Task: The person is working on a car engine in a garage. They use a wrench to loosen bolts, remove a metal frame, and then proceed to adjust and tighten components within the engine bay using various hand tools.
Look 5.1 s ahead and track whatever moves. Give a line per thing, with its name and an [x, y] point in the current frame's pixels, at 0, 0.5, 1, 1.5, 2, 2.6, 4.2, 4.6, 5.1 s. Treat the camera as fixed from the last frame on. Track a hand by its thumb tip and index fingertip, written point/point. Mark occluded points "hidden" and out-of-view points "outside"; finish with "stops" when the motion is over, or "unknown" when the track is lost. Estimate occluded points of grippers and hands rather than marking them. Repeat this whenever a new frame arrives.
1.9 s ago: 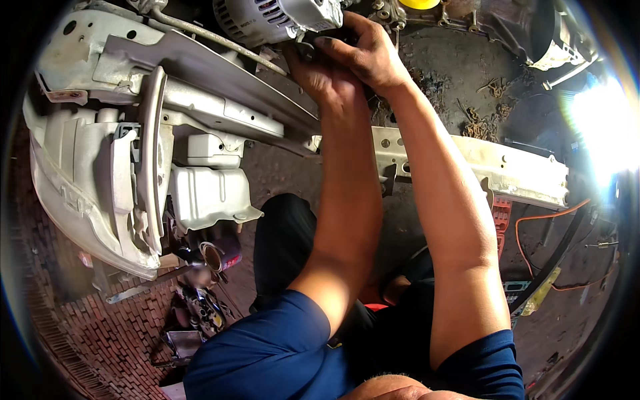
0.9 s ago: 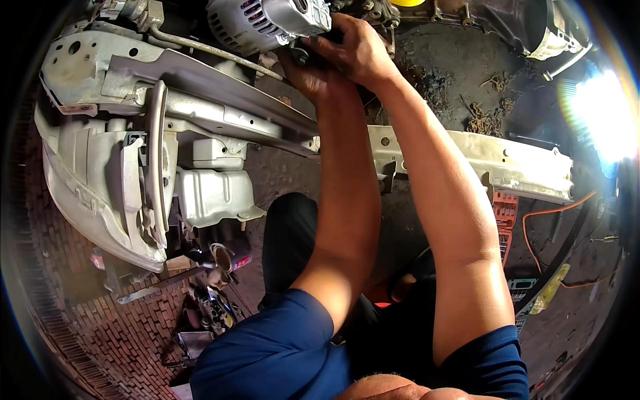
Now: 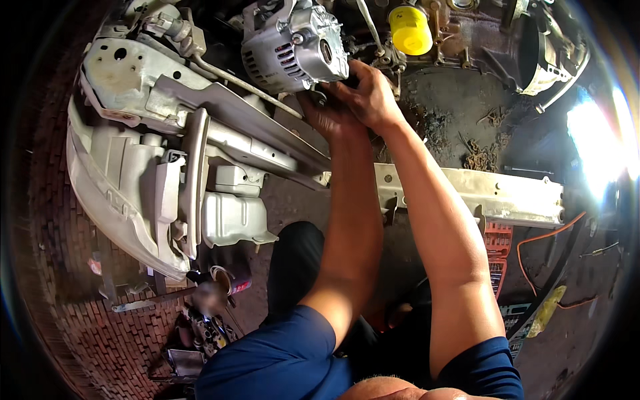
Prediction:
left hand: [297, 84]/[308, 67] [297, 86]/[310, 63] [299, 82]/[311, 61] [296, 83]/[307, 62] [296, 83]/[309, 63] [294, 82]/[309, 63] [289, 100]/[325, 69] [284, 93]/[311, 69] [286, 84]/[304, 59]
right hand: [326, 85]/[338, 72] [333, 83]/[332, 68] [329, 86]/[332, 76] [328, 87]/[330, 79] [329, 89]/[333, 80] [329, 86]/[338, 75] [355, 95]/[349, 74] [342, 91]/[340, 85] [321, 79]/[338, 59]

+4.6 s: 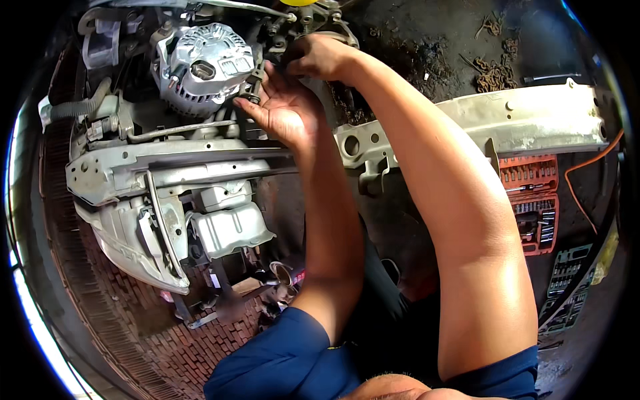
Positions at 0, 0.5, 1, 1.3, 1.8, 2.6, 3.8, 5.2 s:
left hand: [234, 100]/[256, 63] [237, 89]/[243, 58] [252, 92]/[263, 59] [246, 100]/[259, 62] [263, 106]/[265, 82] [248, 90]/[252, 69] [367, 155]/[364, 134] [419, 158]/[420, 121]
right hand: [292, 68]/[294, 62] [261, 70]/[273, 41] [304, 43]/[297, 48] [286, 52]/[289, 61] [295, 62]/[302, 65] [343, 40]/[350, 42] [406, 48]/[406, 50] [279, 34]/[299, 34]

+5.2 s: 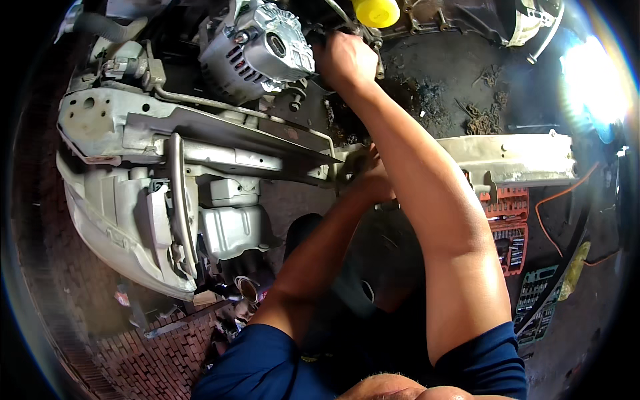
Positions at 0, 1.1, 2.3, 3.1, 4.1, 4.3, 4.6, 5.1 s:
ratchet wrench with dark handle: hidden hidden [341, 59] [331, 69] [348, 76] [348, 71] [352, 65] [354, 66]
left hand: [417, 186]/[419, 153] [412, 152]/[407, 137] [412, 168]/[400, 142] [441, 153]/[437, 142] [448, 154]/[442, 148] [450, 148]/[436, 148] stops
right hand: [317, 48]/[331, 53] [493, 292]/[498, 289] [352, 65]/[361, 61] [340, 74]/[352, 77] [350, 90]/[365, 85] [360, 80]/[375, 74] [368, 72]/[386, 64] [365, 75]/[385, 74]

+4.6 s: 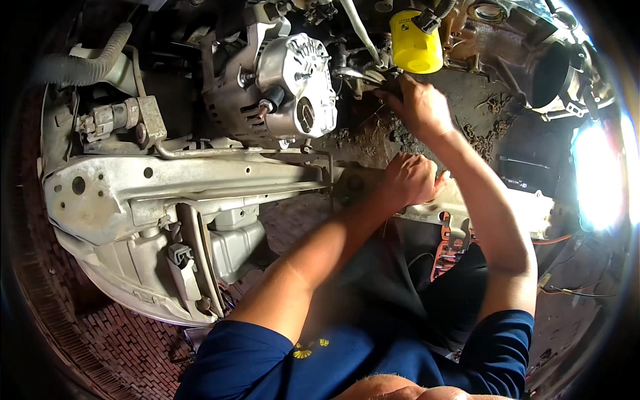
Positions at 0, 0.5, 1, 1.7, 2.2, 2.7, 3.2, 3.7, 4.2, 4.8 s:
left hand: [441, 175]/[425, 173] [437, 175]/[423, 173] [444, 178]/[438, 168] [439, 183]/[433, 174] [439, 174]/[425, 171] [438, 179]/[430, 173] [438, 174]/[424, 174] [438, 183]/[428, 177] [438, 176]/[421, 176] [435, 178]/[427, 171]
right hand: [380, 93]/[400, 85] [376, 96]/[396, 93] [374, 92]/[394, 93] [370, 93]/[396, 92] [378, 85]/[406, 80] [368, 91]/[397, 95] [374, 89]/[399, 86] [354, 94]/[372, 89] [374, 83]/[390, 71] [361, 95]/[384, 92]

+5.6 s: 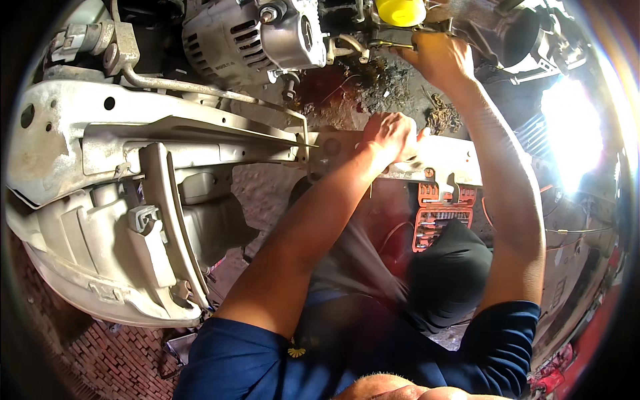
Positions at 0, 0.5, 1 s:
ratchet wrench with dark handle: [394, 44] [374, 29] [378, 29]
left hand: [429, 132]/[406, 138] [416, 137]/[409, 128] [431, 129]/[424, 114]
right hand: [404, 52]/[422, 51] [363, 39]/[382, 39] [370, 36]/[395, 35]

